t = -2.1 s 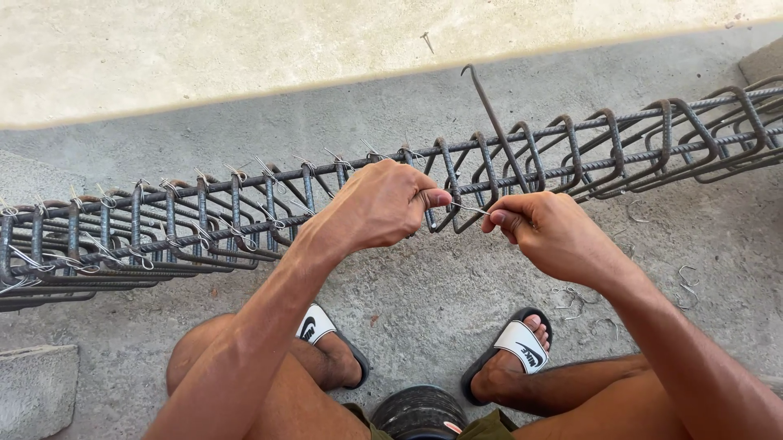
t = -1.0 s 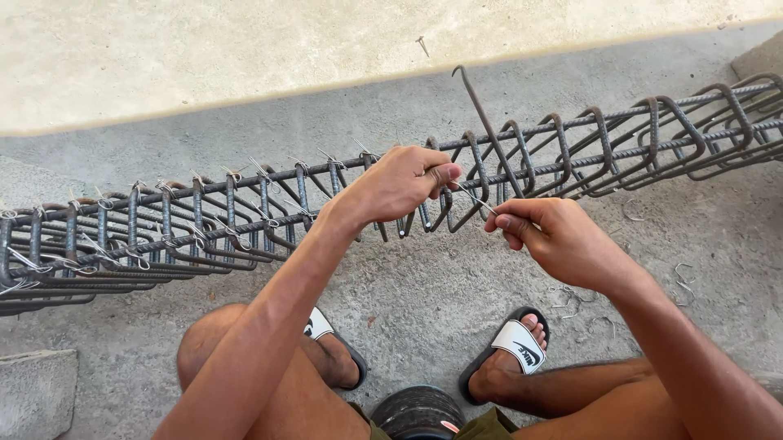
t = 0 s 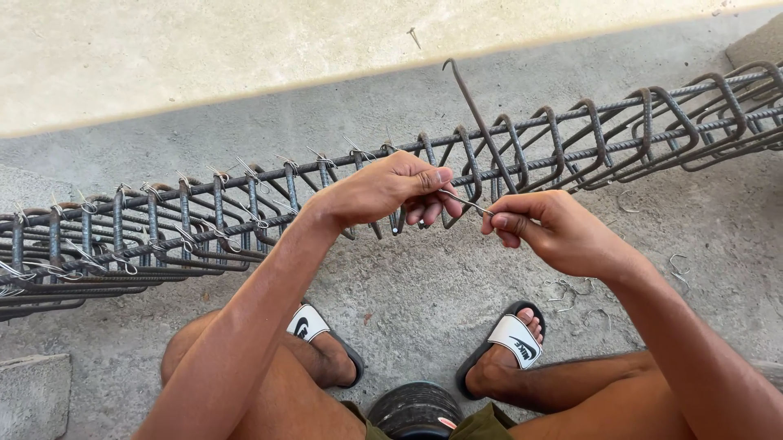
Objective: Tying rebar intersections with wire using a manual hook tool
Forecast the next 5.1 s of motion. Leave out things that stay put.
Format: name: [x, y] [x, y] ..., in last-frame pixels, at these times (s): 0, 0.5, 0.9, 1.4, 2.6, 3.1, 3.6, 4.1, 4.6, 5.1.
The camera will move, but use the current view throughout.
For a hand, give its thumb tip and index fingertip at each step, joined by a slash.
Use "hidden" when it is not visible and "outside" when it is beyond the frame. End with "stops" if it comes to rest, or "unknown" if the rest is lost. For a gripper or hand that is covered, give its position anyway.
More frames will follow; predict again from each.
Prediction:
thin silver tie wire: [466, 203] [455, 240] [428, 230] [414, 224] [420, 212] [419, 210] [418, 209] [419, 210] [419, 211] [425, 213]
left hand: [451, 168]/[455, 211] [391, 169]/[372, 185] [387, 196]/[385, 197] [378, 196]/[383, 193] [382, 167]/[380, 163] [375, 174]/[384, 179] [379, 179]/[386, 180] [377, 176]/[382, 179] [376, 188]/[384, 182] [393, 206]/[402, 200]
right hand: [497, 219]/[492, 240] [467, 247]/[457, 261] [440, 237]/[430, 246] [423, 230]/[414, 238] [430, 219]/[423, 230] [429, 218]/[424, 221] [430, 219]/[427, 220] [429, 220]/[422, 226] [428, 221]/[424, 237] [425, 202]/[425, 229]

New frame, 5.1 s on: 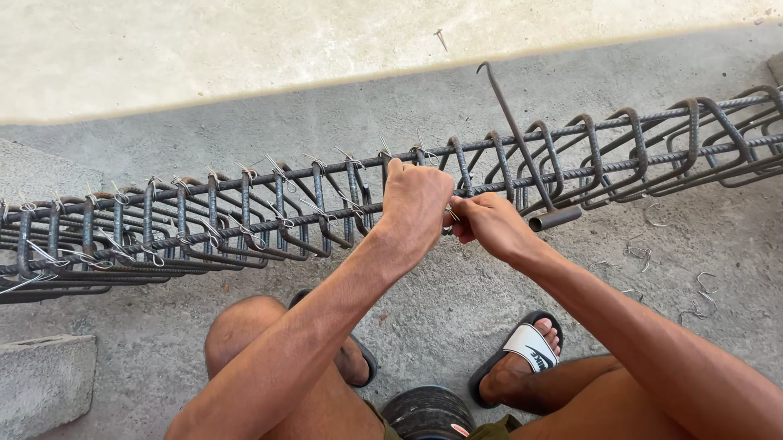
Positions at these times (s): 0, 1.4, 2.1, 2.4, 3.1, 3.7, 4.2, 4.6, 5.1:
metal hook tool with T-handle: [521, 143] [521, 143] [520, 144] [520, 145] [522, 155] [580, 266] [510, 290] [510, 285] [507, 293]
left hand: [417, 205]/[427, 199] [447, 205]/[426, 201] [428, 182]/[419, 192] [429, 190]/[416, 201] [432, 194]/[416, 184] [431, 190]/[435, 190] [443, 195]/[442, 183] stops
right hand: [451, 202]/[449, 231] [500, 176]/[513, 208] [553, 201]/[561, 198] [544, 200]/[554, 189] [539, 207]/[537, 192] [629, 339]/[631, 327] [550, 357]/[570, 343] [550, 346]/[561, 335] [538, 349]/[551, 336]

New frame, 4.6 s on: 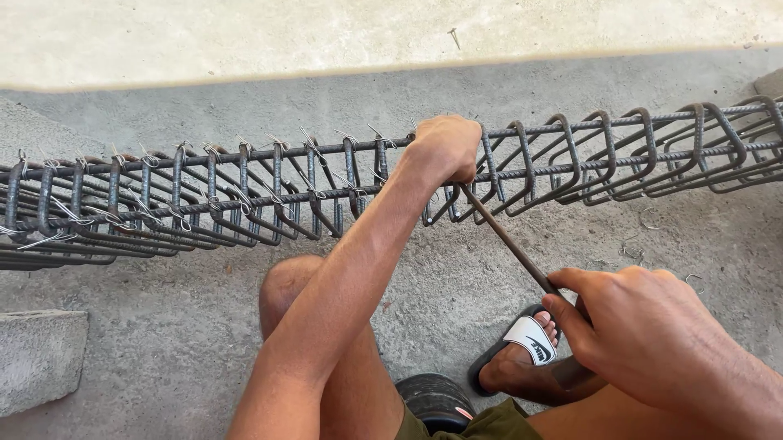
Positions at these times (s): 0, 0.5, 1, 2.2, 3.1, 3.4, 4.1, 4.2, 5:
metal hook tool with T-handle: [519, 254] [515, 264] [507, 269] [487, 272] [509, 264] [486, 245] [480, 243] [490, 243] [513, 246]
left hand: [456, 174]/[453, 171] [456, 178]/[453, 167] [454, 179]/[452, 170] [447, 170]/[440, 163] [451, 164]/[432, 165] [434, 168]/[427, 163] [438, 175]/[429, 170] [443, 176]/[432, 171] [443, 178]/[441, 175]
right hand: [558, 308]/[566, 301] [544, 314]/[555, 305] [535, 332]/[541, 315] [489, 378]/[508, 310] [571, 339]/[530, 291] [552, 293]/[511, 264] [518, 305]/[496, 282] [519, 300]/[512, 292] [546, 288]/[575, 308]

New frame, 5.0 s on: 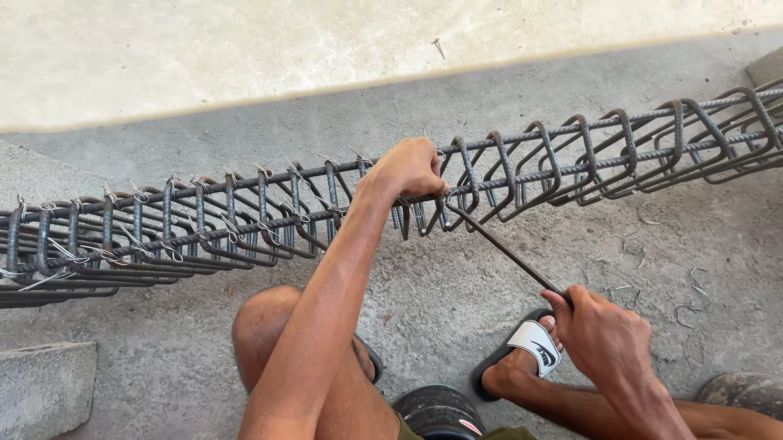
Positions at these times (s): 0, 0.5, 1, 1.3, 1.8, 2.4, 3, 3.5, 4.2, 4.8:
metal hook tool with T-handle: [511, 257] [483, 263] [473, 265] [470, 264] [458, 269] [509, 249] [502, 254] [511, 249] [500, 249] [524, 291]
left hand: [436, 192]/[434, 189] [445, 191]/[428, 192] [434, 192]/[432, 191] [433, 193]/[431, 192] [429, 195]/[428, 195] [438, 193]/[430, 192] [442, 188]/[430, 186] [440, 189]/[429, 190] [440, 188]/[429, 189] [475, 189]/[420, 199]
right hand: [548, 298]/[579, 318] [505, 306]/[505, 321] [489, 302]/[493, 329] [487, 298]/[491, 323] [471, 300]/[468, 323] [542, 293]/[546, 283] [537, 304]/[533, 295] [544, 296]/[542, 279] [540, 297]/[540, 287] [569, 314]/[576, 310]

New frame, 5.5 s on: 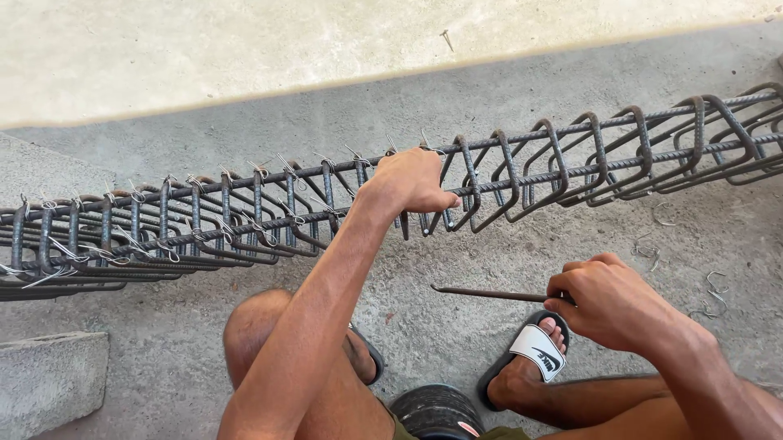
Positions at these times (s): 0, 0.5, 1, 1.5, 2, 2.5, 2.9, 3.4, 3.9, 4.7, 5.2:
metal hook tool with T-handle: [508, 296] [503, 303] [545, 260] [544, 244] [543, 237] [547, 235] [548, 233] [548, 231] [533, 260] [529, 279] [530, 284]
left hand: [447, 203]/[421, 201] [423, 190]/[418, 190] [435, 195]/[425, 195] [440, 192]/[424, 195] [440, 189]/[423, 197] [439, 200]/[442, 179] [434, 197]/[440, 194] [432, 194]/[437, 194] [431, 191]/[438, 180] [422, 187]/[420, 190] [385, 155]/[376, 152]
right hand: [553, 305]/[558, 306] [563, 312]/[570, 314] [601, 282]/[605, 290] [600, 274]/[604, 279] [601, 271]/[608, 263] [596, 267]/[605, 259] [597, 270]/[607, 252] [602, 256]/[607, 241] [579, 282]/[587, 275] [576, 293]/[587, 296] [576, 299]/[592, 306]

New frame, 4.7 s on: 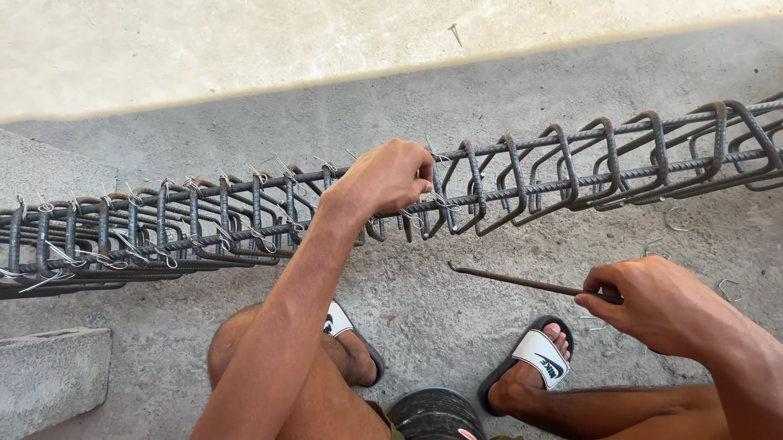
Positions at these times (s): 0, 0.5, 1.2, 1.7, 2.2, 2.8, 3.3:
metal hook tool with T-handle: [536, 285] [537, 290] [446, 245] [429, 230] stops
left hand: [427, 188]/[425, 190] [389, 154]/[381, 151] [376, 139]/[370, 142] [375, 140]/[368, 142] [371, 141]/[363, 146] stops
right hand: [585, 301]/[596, 305] [584, 307]/[601, 315] [459, 281]/[447, 298] [438, 255]/[425, 271] [439, 253]/[429, 272] [436, 255]/[430, 274] [435, 262]/[430, 277]

